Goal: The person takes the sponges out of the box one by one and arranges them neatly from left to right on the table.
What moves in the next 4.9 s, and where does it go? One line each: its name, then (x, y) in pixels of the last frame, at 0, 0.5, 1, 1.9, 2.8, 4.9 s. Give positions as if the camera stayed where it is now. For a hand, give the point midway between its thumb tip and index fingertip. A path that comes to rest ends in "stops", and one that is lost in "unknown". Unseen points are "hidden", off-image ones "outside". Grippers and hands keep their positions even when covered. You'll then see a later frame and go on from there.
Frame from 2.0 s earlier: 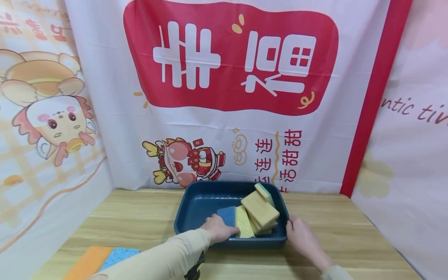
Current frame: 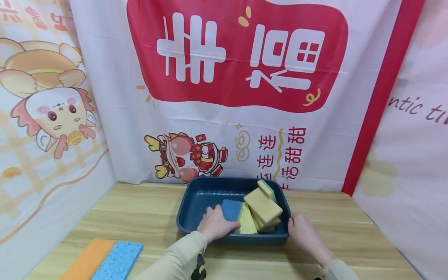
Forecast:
dark blue scouring sponge: (230, 213) (223, 208) (204, 203) (178, 218) (146, 239) hidden
left hand: (226, 216) (219, 207) (201, 203) (174, 218) (142, 242) unknown

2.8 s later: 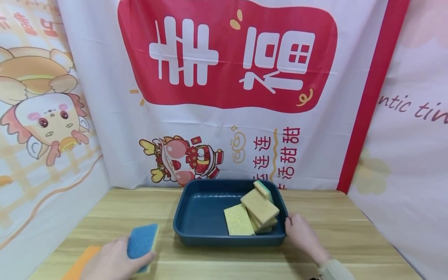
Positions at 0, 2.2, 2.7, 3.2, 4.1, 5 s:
dark blue scouring sponge: (142, 245) hidden hidden (143, 261) stops

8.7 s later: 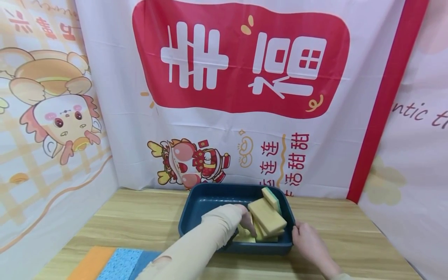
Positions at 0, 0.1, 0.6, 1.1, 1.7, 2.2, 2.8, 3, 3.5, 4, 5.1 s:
pale yellow textured sponge: (244, 233) (244, 233) (240, 229) (232, 222) (227, 209) (220, 206) (218, 207) (217, 207) (216, 209) (213, 210) (188, 234)
left hand: (247, 232) (246, 232) (244, 227) (236, 219) (228, 207) (220, 204) (218, 206) (218, 207) (217, 208) (214, 211) (188, 239)

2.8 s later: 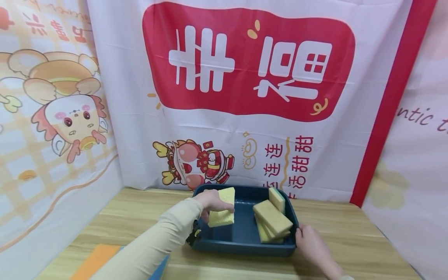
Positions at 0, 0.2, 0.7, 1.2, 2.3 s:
pale yellow textured sponge: (223, 208) (222, 208) (221, 210) (217, 211) (193, 234)
left hand: (223, 207) (222, 207) (221, 209) (219, 211) (193, 239)

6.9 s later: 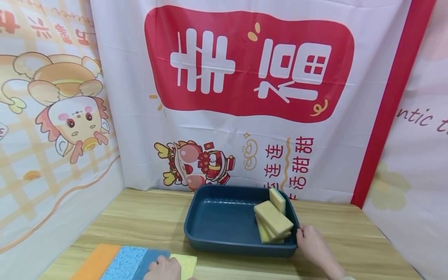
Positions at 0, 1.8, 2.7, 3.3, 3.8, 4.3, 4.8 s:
tan-yellow sponge: (274, 218) (281, 221) (274, 222) (271, 223) (269, 222) (260, 216) (251, 207)

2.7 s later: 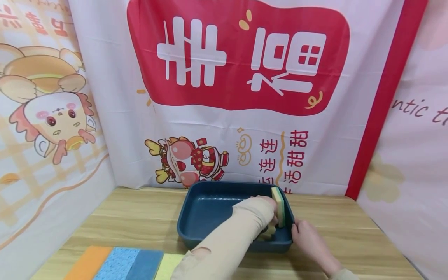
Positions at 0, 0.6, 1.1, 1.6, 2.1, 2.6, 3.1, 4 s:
tan-yellow sponge: (269, 217) (266, 218) (265, 217) (255, 212) (245, 203) (237, 204) (222, 223) (203, 255)

